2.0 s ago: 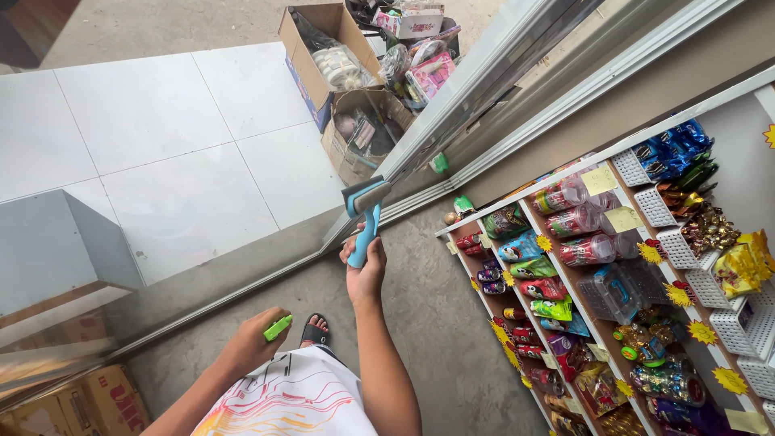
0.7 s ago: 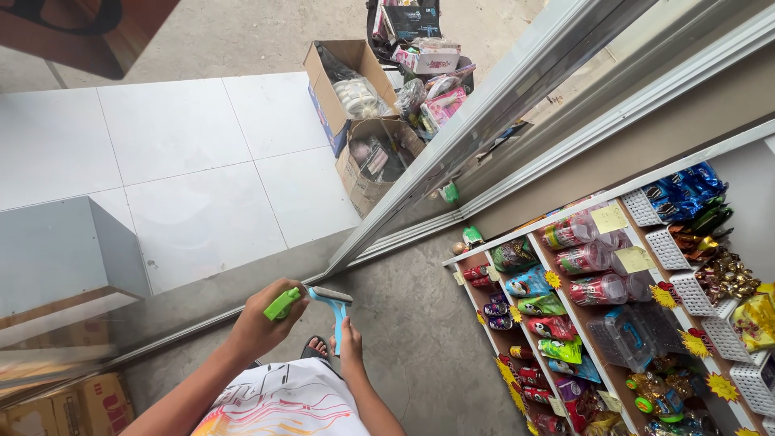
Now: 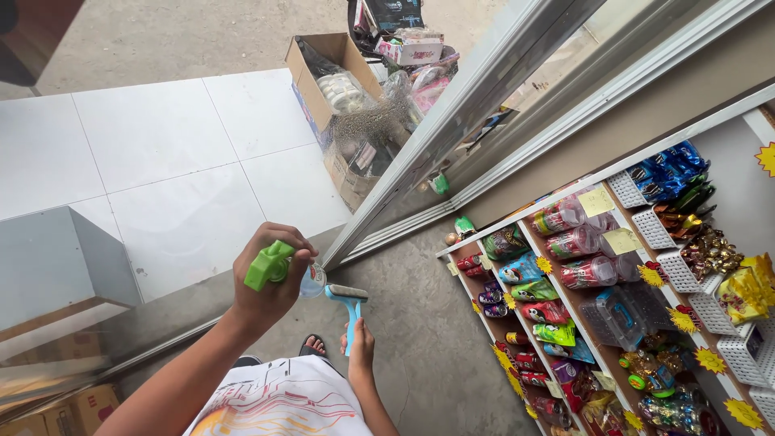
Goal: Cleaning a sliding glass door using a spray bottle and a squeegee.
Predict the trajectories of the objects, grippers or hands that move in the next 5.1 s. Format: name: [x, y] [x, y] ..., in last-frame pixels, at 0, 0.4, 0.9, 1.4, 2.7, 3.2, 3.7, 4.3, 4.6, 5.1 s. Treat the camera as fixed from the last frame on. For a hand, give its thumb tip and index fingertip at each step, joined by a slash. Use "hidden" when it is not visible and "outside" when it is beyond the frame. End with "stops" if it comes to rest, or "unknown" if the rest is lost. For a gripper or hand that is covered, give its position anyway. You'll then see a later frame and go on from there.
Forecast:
blue squeegee: [351, 304] [407, 237] [513, 30] [368, 203] [359, 225] [450, 87] [348, 239] [345, 300] [360, 301] [475, 172]
spray bottle with green trigger: [286, 271] [254, 295] [178, 312] [187, 294] [190, 309] [202, 314] [195, 298] [289, 284] [314, 278] [261, 313]
left hand: [305, 248]/[301, 249] [274, 270]/[270, 270] [191, 282]/[191, 278] [202, 266]/[197, 260] [204, 278]/[206, 277] [217, 286]/[215, 282] [210, 266]/[206, 266] [318, 264]/[311, 258] [335, 250]/[328, 246] [286, 280]/[280, 276]
right hand: [362, 318]/[345, 329] [417, 270]/[402, 255] [508, 92]/[482, 84] [373, 226]/[361, 217] [363, 249]/[353, 241] [452, 138]/[435, 126] [360, 257]/[349, 257] [351, 320]/[340, 327] [365, 323]/[353, 333] [476, 229]/[458, 210]

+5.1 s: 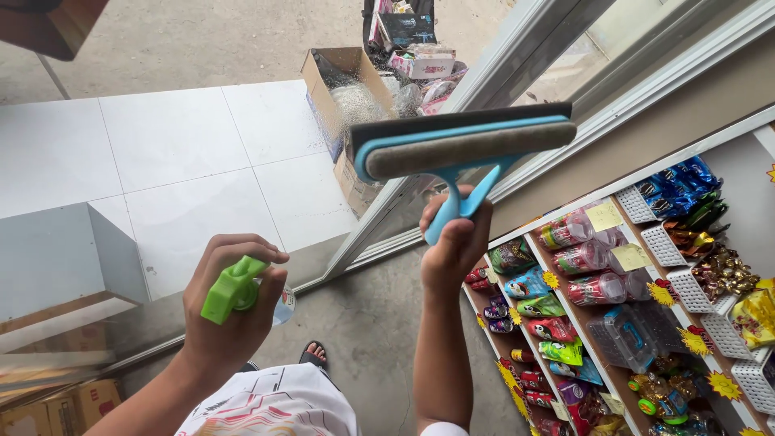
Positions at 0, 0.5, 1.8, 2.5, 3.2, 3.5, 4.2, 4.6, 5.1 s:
blue squeegee: [465, 162] [413, 144] [347, 223] [347, 230] stops
spray bottle with green trigger: [251, 294] [225, 303] [251, 312] [257, 302] [262, 295] [260, 294] [261, 294] [261, 292] [256, 296]
left hand: [276, 263]/[270, 259] [242, 271]/[234, 269] [257, 281]/[248, 282] [260, 274]/[255, 274] [267, 265]/[261, 267] [268, 266]/[260, 267] [269, 265]/[261, 266] [268, 264]/[261, 263] [261, 267]/[253, 268]
right hand: [465, 218]/[449, 201] [415, 181]/[402, 175] [352, 234]/[342, 234] [355, 241]/[345, 244] [353, 242]/[342, 244] [352, 243]/[340, 245] [357, 240]/[345, 242] [356, 240]/[345, 242] [350, 238]/[340, 238]

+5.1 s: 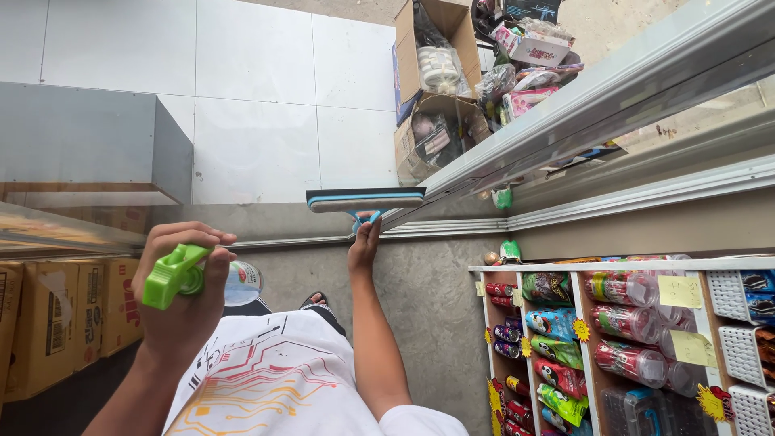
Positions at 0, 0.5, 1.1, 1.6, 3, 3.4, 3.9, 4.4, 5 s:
blue squeegee: [366, 207] [361, 212] [379, 289] [394, 345] [370, 203] [355, 222] [368, 203] [344, 228] [376, 226]
spray bottle with green trigger: [203, 280] [210, 279] [372, 219] [397, 210] [224, 281] [234, 281] [237, 280] [232, 282] [225, 283]
left hand: [221, 247]/[213, 245] [226, 249]/[221, 246] [383, 219]/[379, 211] [409, 208]/[398, 203] [233, 254]/[224, 254] [247, 256]/[237, 254] [251, 257]/[244, 254] [248, 262]/[241, 259] [243, 263]/[236, 261]
right hand: [369, 221]/[359, 216] [369, 230]/[358, 227] [381, 304]/[373, 304] [393, 358]/[385, 356] [382, 220]/[369, 216] [360, 235]/[350, 236] [374, 218]/[362, 214] [349, 243]/[341, 244] [377, 234]/[363, 223]

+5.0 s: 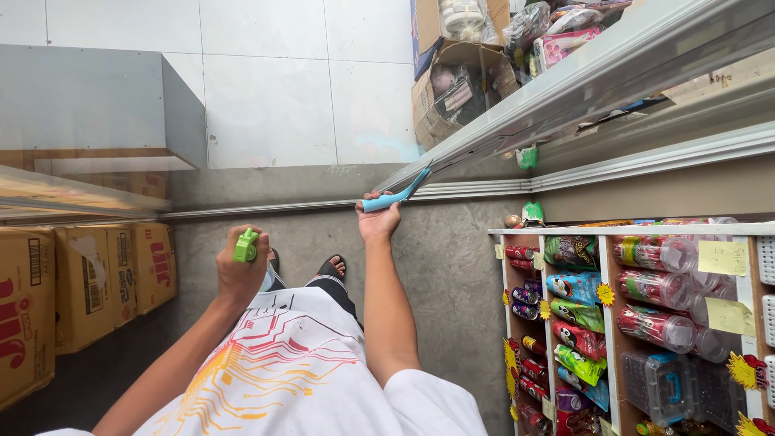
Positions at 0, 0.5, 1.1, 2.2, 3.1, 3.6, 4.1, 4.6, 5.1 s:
blue squeegee: [400, 195] [390, 191] [326, 212] [377, 183] [374, 224] [386, 207] [376, 197] [342, 198] [358, 197]
spray bottle with green trigger: [251, 256] [251, 254] [254, 254] [266, 253] [229, 276] [192, 285] [189, 282] [205, 278] [238, 284]
left hand: [267, 235]/[261, 233] [269, 237]/[263, 234] [271, 235]/[266, 233] [282, 235]/[277, 234] [247, 260]/[243, 258] [210, 268]/[206, 267] [205, 269]/[200, 265] [220, 264]/[215, 262] [248, 271]/[244, 267]
right hand: [401, 203]/[386, 192] [382, 203]/[369, 192] [341, 228]/[343, 224] [383, 190]/[380, 192] [380, 235]/[363, 233] [380, 219]/[370, 216] [367, 202]/[370, 200] [327, 199]/[324, 200] [346, 207]/[357, 205]

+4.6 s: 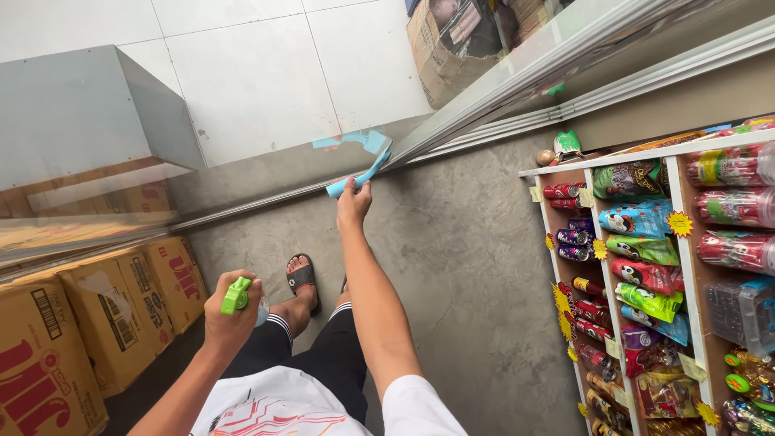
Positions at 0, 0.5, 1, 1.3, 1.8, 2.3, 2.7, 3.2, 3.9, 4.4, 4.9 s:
blue squeegee: [368, 173] [386, 168] [370, 178] [368, 183] [359, 182] [360, 187] [362, 187] [362, 201] [458, 255] [477, 318] hidden
spray bottle with green trigger: [245, 302] [281, 297] [325, 251] [349, 225] [346, 237] [343, 232] [345, 234] [349, 230] [357, 247] [385, 257] [381, 321]
left hand: [257, 283]/[250, 281] [288, 280]/[282, 277] [332, 238]/[330, 237] [361, 216]/[359, 215] [358, 226]/[358, 224] [354, 221]/[355, 219] [356, 223]/[356, 220] [359, 220]/[360, 217] [363, 236]/[362, 235] [396, 230]/[393, 227] [389, 281]/[390, 282]
right hand: [352, 178]/[348, 180] [375, 182]/[386, 178] [363, 184]/[374, 180] [362, 190]/[370, 187] [353, 192]/[361, 188] [359, 201]/[367, 196] [360, 200]/[367, 195] [365, 205]/[371, 206] [466, 271]/[473, 270] [473, 328]/[465, 331] outside

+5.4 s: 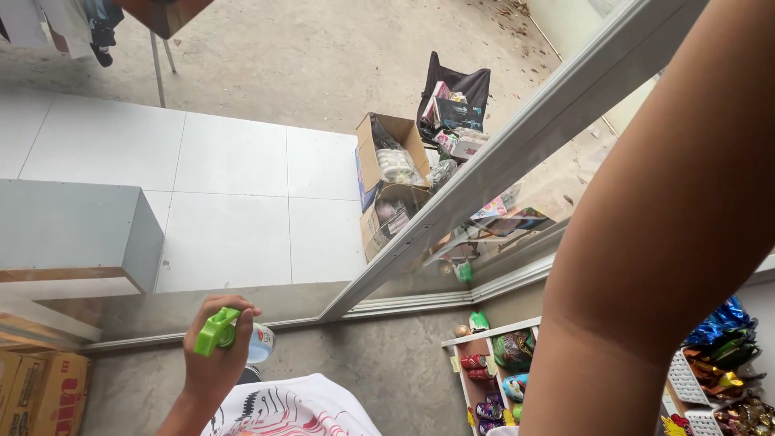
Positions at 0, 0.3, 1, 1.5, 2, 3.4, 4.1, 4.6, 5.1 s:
blue squeegee: [435, 234] [414, 240] [377, 252] [423, 299] hidden outside [354, 255] [448, 161] [371, 246]
spray bottle with green trigger: [234, 337] [240, 302] [337, 248] [354, 231] [324, 299] [311, 366] [175, 364] [179, 347] [178, 340]
left hand: [246, 310]/[246, 310] [253, 280]/[253, 279] [358, 239]/[355, 233] [375, 213]/[369, 205] [347, 285]/[345, 283] [323, 339]/[318, 334] [196, 333]/[195, 328] [200, 320]/[200, 317] [197, 313]/[195, 310]
right hand: [595, 49]/[659, 5] outside [367, 277]/[391, 263] [412, 324]/[438, 313] [686, 8]/outside outside [344, 278]/[370, 263] [428, 193]/[463, 180] [354, 254]/[374, 249]

